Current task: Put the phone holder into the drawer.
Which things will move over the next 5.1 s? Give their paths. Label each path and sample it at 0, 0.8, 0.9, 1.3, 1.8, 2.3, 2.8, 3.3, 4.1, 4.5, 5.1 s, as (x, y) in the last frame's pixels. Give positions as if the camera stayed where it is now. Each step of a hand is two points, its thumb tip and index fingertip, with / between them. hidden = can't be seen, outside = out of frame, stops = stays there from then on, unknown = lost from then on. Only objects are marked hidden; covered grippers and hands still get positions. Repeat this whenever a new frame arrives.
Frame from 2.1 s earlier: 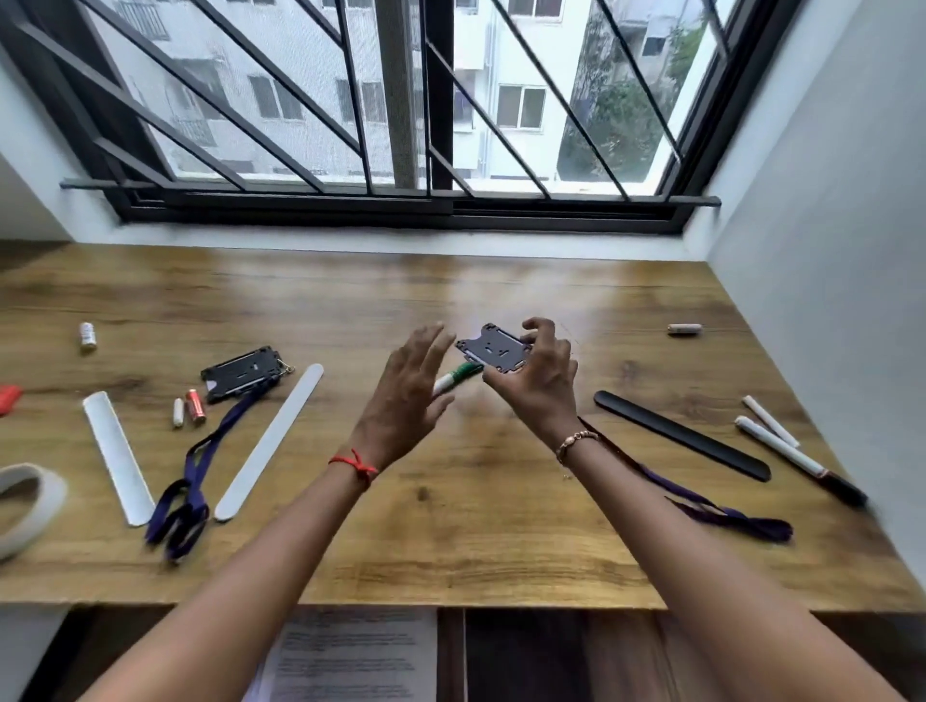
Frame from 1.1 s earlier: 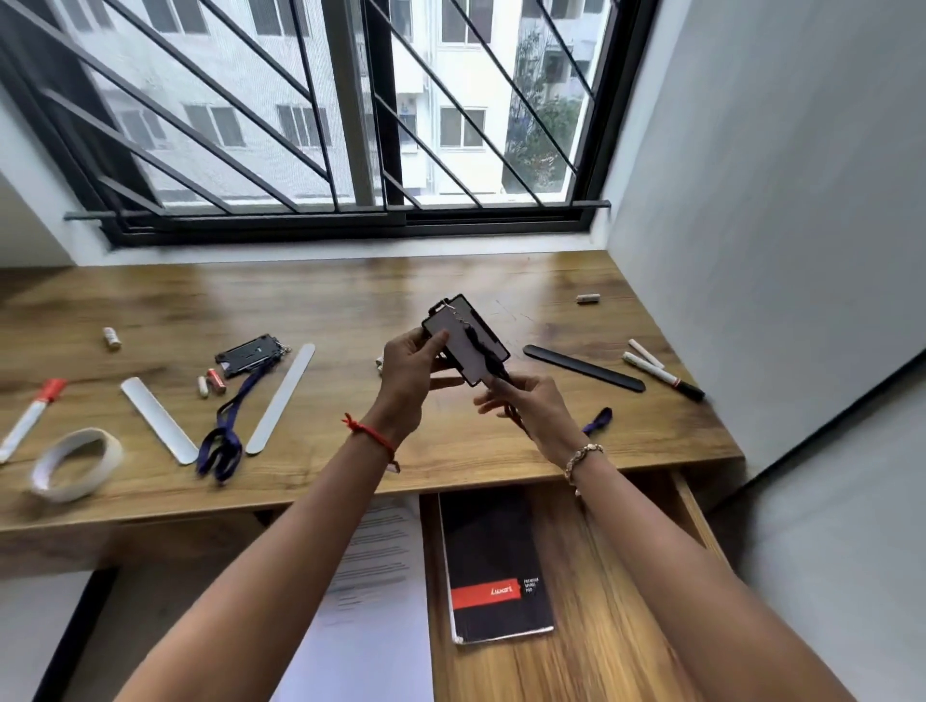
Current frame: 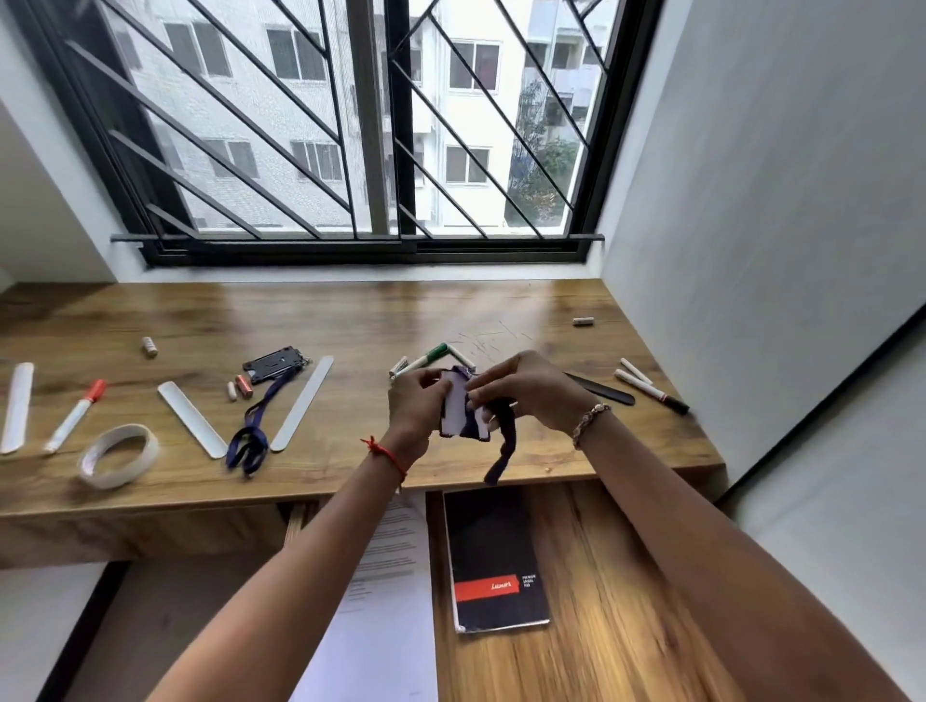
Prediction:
black card holder with white card and blue lanyard: (463, 405) (450, 426) (450, 428) (468, 440) (479, 446) (480, 445) (504, 498) (502, 612) outside outside outside
left hand: (445, 382)/(454, 379) (435, 406)/(444, 393) (430, 402)/(440, 390) (452, 410)/(457, 400) (460, 418)/(458, 406) (473, 415)/(471, 410) (485, 481)/(485, 463) (478, 598)/(490, 578) outside outside outside
right hand: (473, 398)/(470, 394) (472, 399)/(465, 394) (473, 400)/(467, 394) (482, 394)/(478, 385) (487, 406)/(484, 396) (485, 419)/(483, 411) (516, 476)/(513, 472) (503, 594)/(495, 583) outside outside outside

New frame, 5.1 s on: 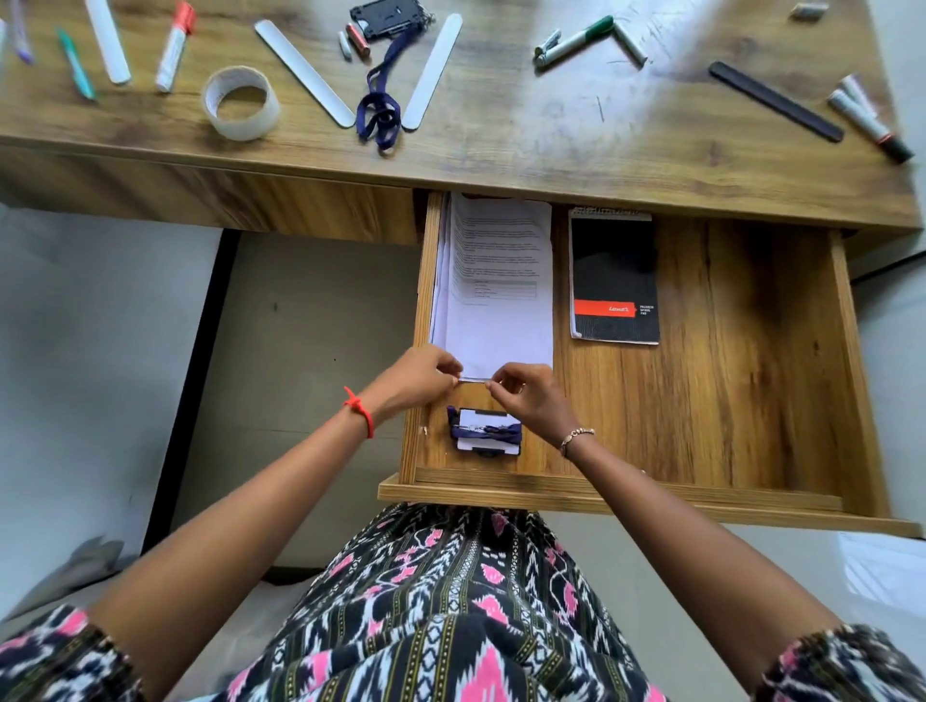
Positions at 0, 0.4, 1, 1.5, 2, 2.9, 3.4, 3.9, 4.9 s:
black card holder with blue lanyard: (386, 16) (386, 16) (386, 16) (386, 16) (386, 16) (399, 17) outside outside (273, 107)
left hand: (448, 377)/(461, 367) (411, 330)/(433, 324) (338, 247)/(364, 244) (184, 126)/(219, 127) (255, 30)/(269, 27) (388, 32)/(379, 2) outside outside (253, 116)/(278, 90)
right hand: (489, 384)/(493, 390) (481, 328)/(485, 334) (396, 252)/(404, 266) (303, 159)/(317, 171) (348, 33)/(361, 54) (422, 30)/(424, 36) outside outside (276, 17)/outside

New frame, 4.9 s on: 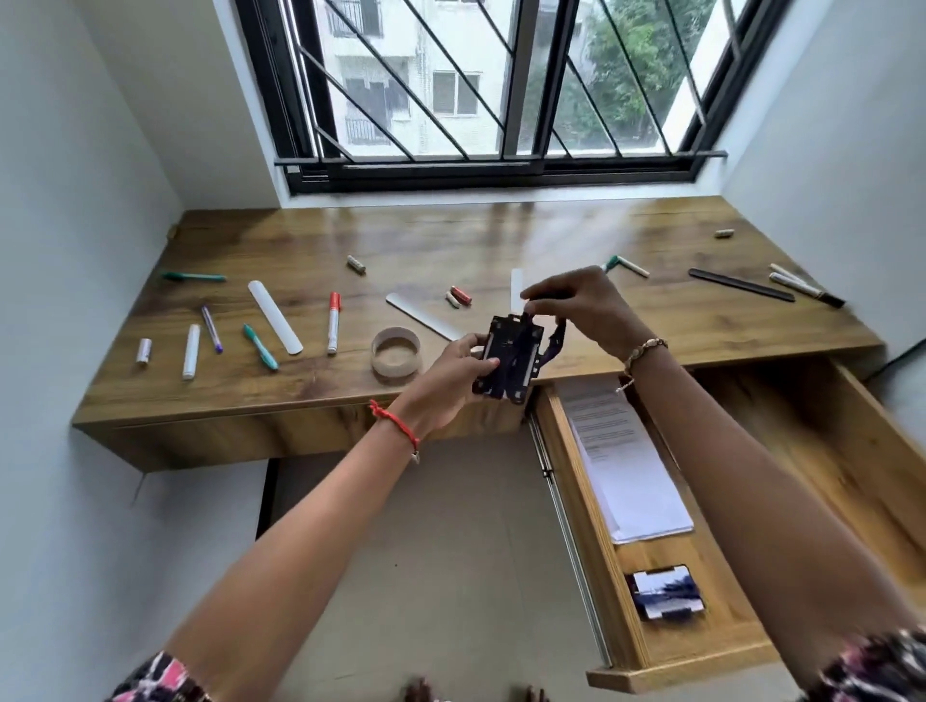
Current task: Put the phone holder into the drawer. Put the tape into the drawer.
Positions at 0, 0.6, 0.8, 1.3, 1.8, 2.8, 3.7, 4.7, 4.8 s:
black card holder with blue lanyard: (508, 358) (634, 358) (678, 381) (749, 419) (742, 419) (757, 524) (739, 578) stops
left hand: (497, 366)/(503, 346) (616, 370)/(635, 357) (657, 389)/(656, 372) (739, 424)/(736, 403) (734, 429)/(727, 410) (764, 539)/(764, 537) (716, 548)/(700, 545) (669, 431)/(662, 431) (655, 432)/(652, 433)
right hand: (524, 309)/(522, 295) (641, 409)/(643, 431) (712, 426)/(706, 433) (764, 390)/(761, 389) (753, 402)/(748, 418) (763, 520)/(768, 505) (733, 550)/(734, 545) (700, 427)/(698, 430) (690, 425)/(687, 431)

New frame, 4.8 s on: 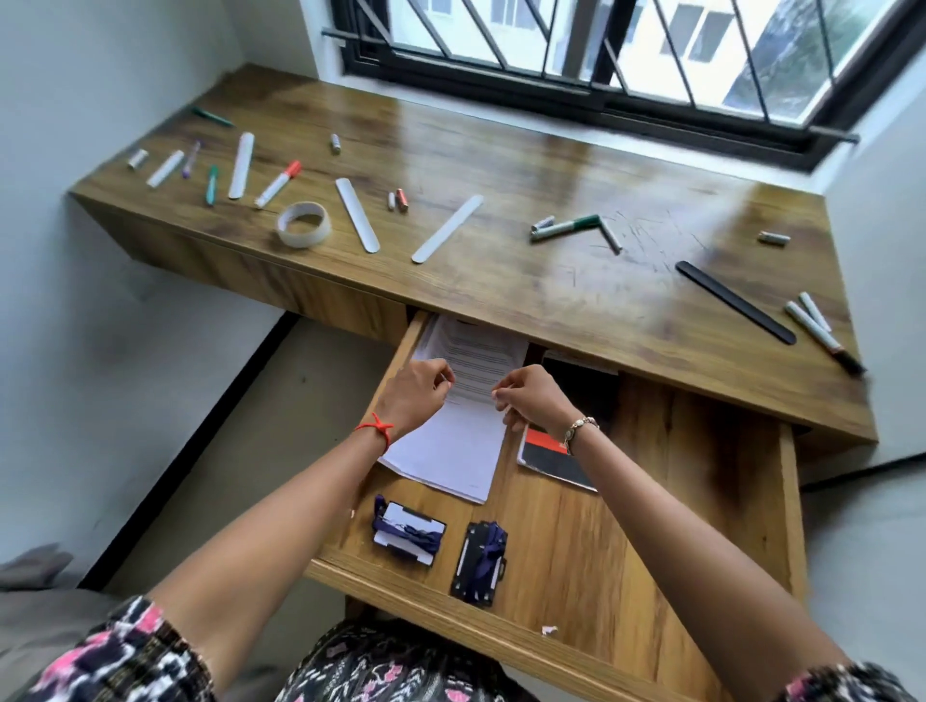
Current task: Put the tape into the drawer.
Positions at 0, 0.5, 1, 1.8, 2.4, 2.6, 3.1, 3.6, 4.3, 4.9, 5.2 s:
roll of tape: (302, 224) (302, 224) (302, 224) (300, 221) (313, 227) (314, 225) (311, 283) (341, 369) (554, 494) (556, 569) (556, 576)
left hand: (444, 377)/(450, 381) (269, 330)/(279, 334) (160, 288)/(171, 294) (237, 230)/(246, 200) (237, 224)/(265, 213) (259, 248)/(263, 218) (229, 307)/(235, 273) (259, 392)/(268, 336) (456, 507)/(474, 445) (517, 608)/(509, 526) (522, 595)/(511, 511)
right hand: (498, 394)/(494, 398) (335, 340)/(329, 346) (250, 300)/(251, 307) (285, 228)/(303, 209) (297, 246)/(318, 244) (298, 245)/(319, 244) (288, 310)/(319, 306) (316, 401)/(350, 387) (531, 532)/(560, 526) (545, 613)/(569, 589) (556, 557)/(582, 548)

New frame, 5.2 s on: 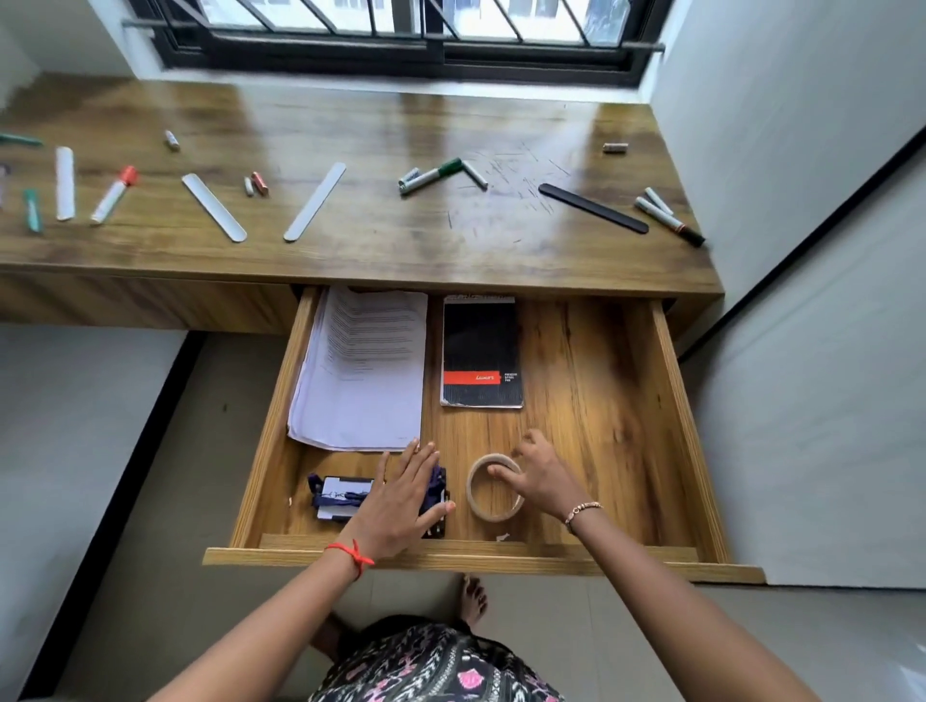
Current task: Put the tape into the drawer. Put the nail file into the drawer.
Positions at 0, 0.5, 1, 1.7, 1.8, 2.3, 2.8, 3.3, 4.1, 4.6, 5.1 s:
long white chalk stick: (658, 201) (658, 201) (658, 201) (658, 196) (656, 200) (651, 189) (521, 166) (482, 184) (415, 218) (369, 229) (351, 203)
long white chalk stick: (475, 174) (475, 174) (475, 174) (475, 174) (475, 174) (475, 174) (475, 174) (472, 173) (390, 221) (357, 223) (336, 195)
left hand: (454, 503)/(438, 443) (473, 394)/(454, 347) (462, 301)/(457, 268) (534, 255)/(514, 223) (529, 248)/(511, 223) (521, 253)/(504, 240) (473, 239)/(465, 220) (463, 239)/(461, 219) (389, 205)/(380, 205) (325, 200)/(331, 203) (259, 203)/(250, 177)
right hand: (489, 470)/(512, 458) (531, 371)/(544, 378) (546, 307)/(555, 325) (674, 182)/(670, 198) (672, 183)/(668, 198) (653, 181)/(660, 188) (517, 163)/(522, 172) (478, 176)/(489, 182) (393, 198)/(396, 218) (346, 213)/(344, 221) (329, 187)/(327, 193)

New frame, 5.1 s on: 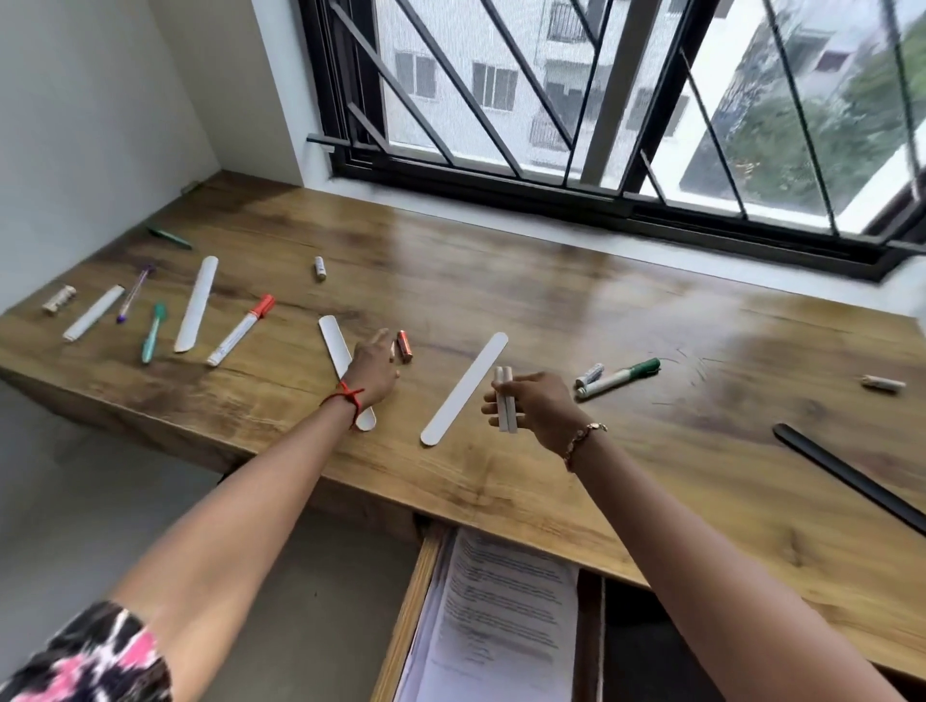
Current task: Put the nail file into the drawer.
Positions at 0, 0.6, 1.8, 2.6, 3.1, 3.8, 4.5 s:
long white chalk stick: (511, 400) (524, 418) outside outside outside outside outside
long white chalk stick: (501, 400) (514, 417) outside outside outside outside outside
short white chalk piece: (392, 350) (400, 362) outside outside outside outside outside
left hand: (396, 374)/(394, 337) (382, 363)/(384, 359) outside outside outside outside outside
right hand: (495, 388)/(490, 394) (507, 404)/(502, 409) outside outside outside outside outside

